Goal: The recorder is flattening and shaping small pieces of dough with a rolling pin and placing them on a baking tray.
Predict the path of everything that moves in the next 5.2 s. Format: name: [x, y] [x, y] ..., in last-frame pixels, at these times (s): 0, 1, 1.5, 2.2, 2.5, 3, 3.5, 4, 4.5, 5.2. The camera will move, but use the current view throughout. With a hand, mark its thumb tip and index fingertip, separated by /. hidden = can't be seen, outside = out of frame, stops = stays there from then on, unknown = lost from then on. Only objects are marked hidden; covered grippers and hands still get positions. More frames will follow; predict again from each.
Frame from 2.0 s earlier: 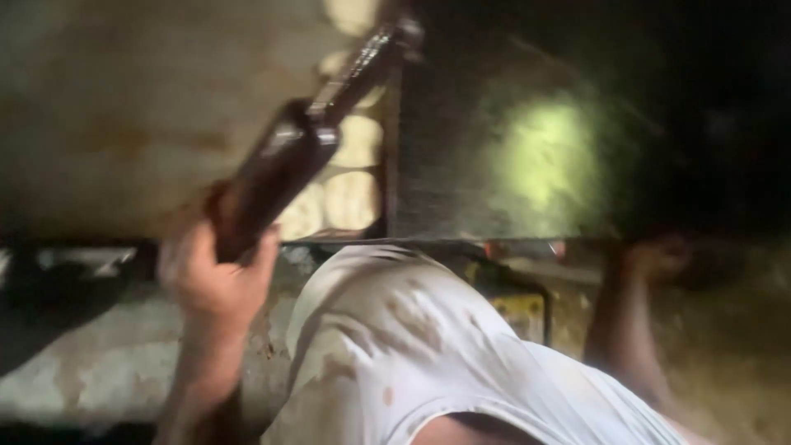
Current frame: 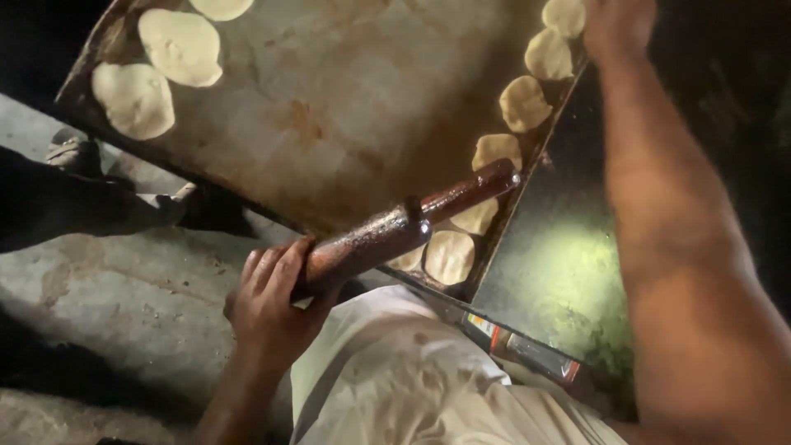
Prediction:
dark wooden rolling pin: [365, 245] [370, 240] [390, 249] [461, 247] [472, 258] [431, 281] [561, 308] [446, 270] [466, 246] [468, 245]
large metal baking tray with flattened dough rounds: [334, 105] [365, 75] [440, 273] stops
grey wiping cloth: hidden hidden hidden [726, 186] [458, 229] [505, 242] [560, 257] outside outside hidden
left hand: [335, 277]/[308, 238] [344, 274]/[321, 232] [378, 279]/[363, 237] [437, 289]/[423, 244] [448, 309]/[436, 265] [411, 313]/[396, 275] [525, 345]/[538, 302] [431, 313]/[412, 267] [442, 273]/[441, 239] [441, 272]/[437, 234]
right hand: outside [600, 50]/[598, 12] [673, 274]/[672, 277] [580, 138]/[616, 126] [376, 286]/[367, 261] outside/[691, 433] [483, 278]/[503, 235] [723, 335]/[733, 334] unknown

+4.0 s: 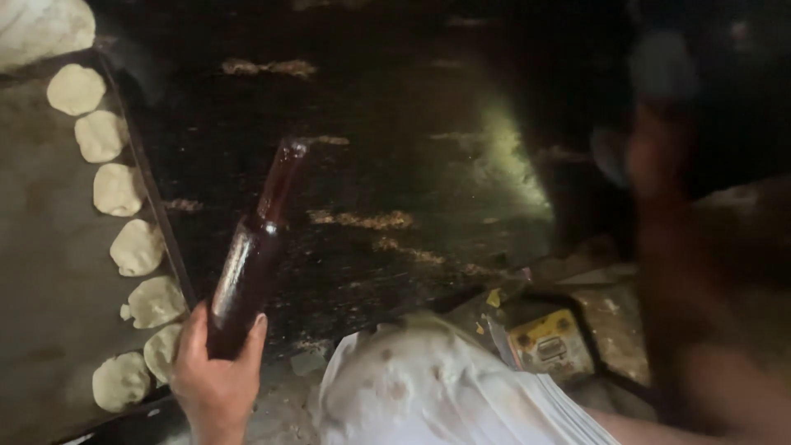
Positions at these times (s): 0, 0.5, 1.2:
dark wooden rolling pin: [245, 278] [270, 242] [280, 238]
grey wiping cloth: [653, 99] [632, 92] hidden
left hand: [260, 318]/[206, 302] [273, 276]/[234, 258] [281, 274]/[238, 255]

